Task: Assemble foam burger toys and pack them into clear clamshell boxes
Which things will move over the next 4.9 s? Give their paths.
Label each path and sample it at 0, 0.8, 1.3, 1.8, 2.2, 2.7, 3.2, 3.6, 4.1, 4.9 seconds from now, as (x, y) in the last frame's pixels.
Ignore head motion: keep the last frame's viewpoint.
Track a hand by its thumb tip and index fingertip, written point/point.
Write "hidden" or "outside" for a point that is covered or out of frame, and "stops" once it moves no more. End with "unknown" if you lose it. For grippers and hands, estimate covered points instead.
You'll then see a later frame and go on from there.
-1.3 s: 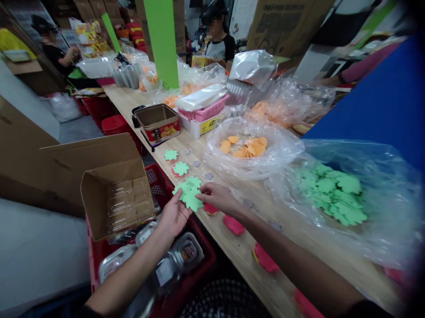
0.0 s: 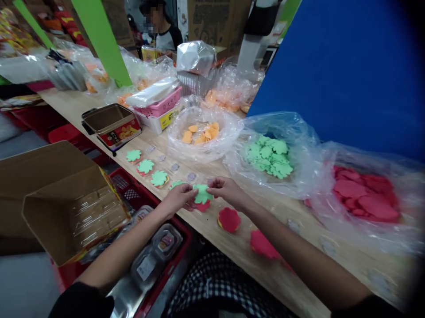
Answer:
green foam lettuce piece: hidden hidden hidden hidden (256, 177) (231, 207) (240, 217) stops
green foam lettuce piece: hidden hidden hidden hidden hidden (209, 188) (231, 207) (258, 219) (269, 238) (269, 238)
green foam lettuce piece: hidden hidden hidden (282, 152) (252, 173) (206, 187) (230, 207) (249, 218) (257, 220) (321, 260)
left hand: (200, 191)/(198, 194) (254, 169)/(259, 165) (263, 171)/(274, 156) (282, 147)/(281, 149) (262, 188)/(260, 175) (211, 198)/(210, 185) (224, 199)/(232, 201) (240, 207)/(250, 213) (250, 209)/(257, 211) (297, 204)/(293, 195)
right hand: (205, 190)/(208, 190) (276, 169)/(277, 160) (283, 165)/(280, 158) (289, 149)/(282, 147) (259, 168)/(258, 167) (238, 214)/(234, 216) (248, 211)/(247, 200) (277, 227)/(279, 224) (281, 232)/(278, 223) (333, 258)/(327, 251)

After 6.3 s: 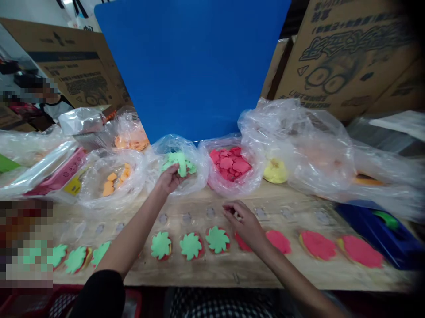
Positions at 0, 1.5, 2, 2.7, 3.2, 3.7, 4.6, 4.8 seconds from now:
green foam lettuce piece: (181, 165) (245, 235) stops
green foam lettuce piece: (174, 162) (224, 219) (278, 230) (278, 239) stops
green foam lettuce piece: hidden hidden hidden hidden hidden hidden (232, 173) (262, 189)
green foam lettuce piece: hidden hidden hidden hidden hidden hidden (220, 180) (244, 195)
green foam lettuce piece: hidden hidden hidden hidden hidden hidden (219, 169) (242, 182)
left hand: (180, 165)/(182, 164) (228, 219)/(229, 212) (284, 240)/(279, 219) (275, 237)/(283, 233) (183, 169)/(182, 158) unknown
right hand: (224, 212)/(222, 209) (252, 251)/(250, 239) (303, 238)/(302, 229) (299, 246)/(294, 241) (281, 236)/(277, 228) (281, 241)/(279, 232) (261, 185)/(252, 183) (269, 189)/(265, 188)

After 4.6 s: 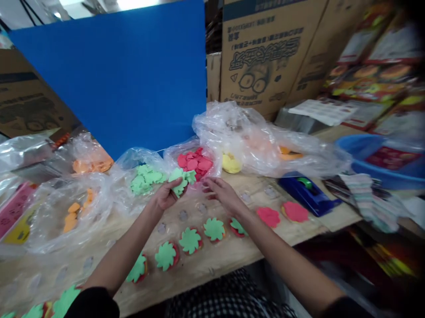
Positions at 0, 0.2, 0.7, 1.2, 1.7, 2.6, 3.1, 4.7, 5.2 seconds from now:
green foam lettuce piece: (189, 178) (211, 186) (266, 209) (265, 214) stops
green foam lettuce piece: (179, 186) (202, 195) (222, 204) (260, 217) (264, 213) (276, 205) (313, 193) hidden hidden
green foam lettuce piece: (177, 177) (197, 183) (218, 193) (256, 206) (258, 205) (268, 210) (262, 201) hidden hidden
left hand: (181, 181)/(181, 178) (204, 189)/(204, 183) (223, 199)/(222, 193) (266, 215)/(264, 206) (269, 209)/(268, 206) (268, 196)/(277, 198) (257, 191)/(265, 193) (89, 231)/(84, 229) (78, 230)/(74, 228)
right hand: (209, 183)/(205, 183) (216, 185)/(215, 184) (269, 205)/(270, 205) (268, 207)/(269, 205) (276, 211)/(273, 203) (277, 207)/(277, 198) (309, 195)/(310, 195) unknown

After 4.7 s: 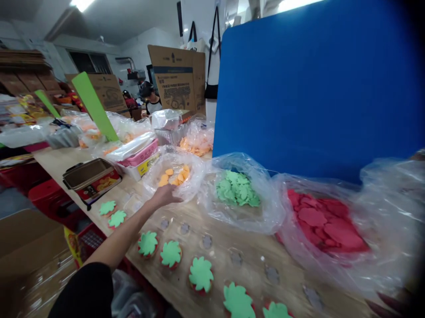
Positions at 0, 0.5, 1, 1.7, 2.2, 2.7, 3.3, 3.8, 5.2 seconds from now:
clear plastic bag of orange discs: (175, 175) (175, 175) (175, 175) (175, 175) (175, 177) (176, 179) (179, 177) (180, 178) (184, 178)
left hand: (178, 195)/(176, 190) (179, 192)/(176, 187) (131, 226)/(134, 208) unknown

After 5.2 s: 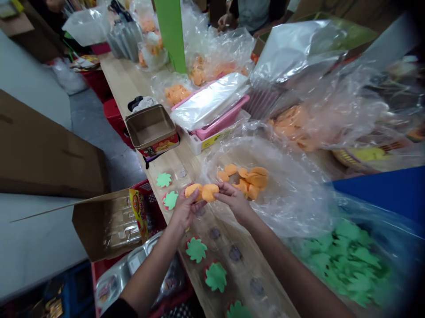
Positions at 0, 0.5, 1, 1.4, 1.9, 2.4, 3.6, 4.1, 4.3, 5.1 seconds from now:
orange foam disc: (210, 192) (179, 191) (160, 182) (163, 178) stops
orange foam disc: (197, 192) (167, 194) (151, 209) (156, 209) (170, 205) (164, 200) (171, 199) stops
orange foam disc: (192, 191) (160, 197) (144, 210) (148, 210) (155, 216) (147, 223) hidden (188, 223) stops
orange foam disc: hidden hidden hidden hidden hidden hidden hidden (230, 173) (205, 229) (206, 251)
orange foam disc: hidden hidden hidden hidden hidden hidden hidden (248, 166) (244, 234) (219, 274)
left hand: (199, 192)/(193, 185) (170, 196)/(162, 191) (144, 210)/(145, 206) (146, 209)/(151, 204) (152, 216)/(158, 209) (143, 223)/(149, 216) (227, 175)/(231, 174) (231, 182)/(226, 176) (209, 231)/(206, 220) (221, 239)/(223, 227)
right hand: (213, 194)/(213, 189) (178, 190)/(177, 187) (160, 179)/(157, 176) (150, 215)/(150, 201) (168, 199)/(169, 199) (166, 205)/(163, 202) (234, 167)/(234, 164) (248, 176)/(252, 170) (251, 240)/(250, 228) (259, 265)/(252, 248)

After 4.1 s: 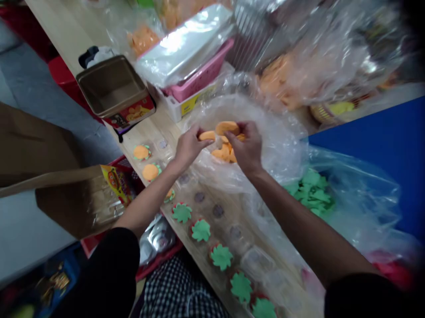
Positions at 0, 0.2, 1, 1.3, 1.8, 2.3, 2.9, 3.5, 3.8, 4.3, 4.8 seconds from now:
orange foam disc: (208, 137) (184, 195) (187, 215) stops
orange foam disc: (226, 128) (222, 195) (202, 231) stops
bunch of orange foam discs: (226, 152) (226, 152) (226, 152) (226, 152) (232, 141) (231, 148) (222, 135) (224, 147) (223, 148) (213, 121) (227, 147)
left hand: (209, 146)/(205, 141) (188, 197)/(185, 188) (201, 202)/(202, 191) (230, 176)/(220, 178) (236, 142)/(240, 125) (238, 144)/(240, 138) (233, 125)/(229, 121) (234, 139)/(234, 136) (230, 138)/(231, 139) (218, 115)/(220, 117) (226, 150)/(222, 130)
right hand: (226, 137)/(230, 131) (228, 198)/(227, 188) (235, 218)/(228, 205) (246, 174)/(244, 176) (238, 152)/(234, 147) (246, 156)/(241, 151) (248, 145)/(246, 138) (255, 149)/(246, 151) (258, 152)/(252, 155) (242, 145)/(240, 139) (244, 148)/(241, 141)

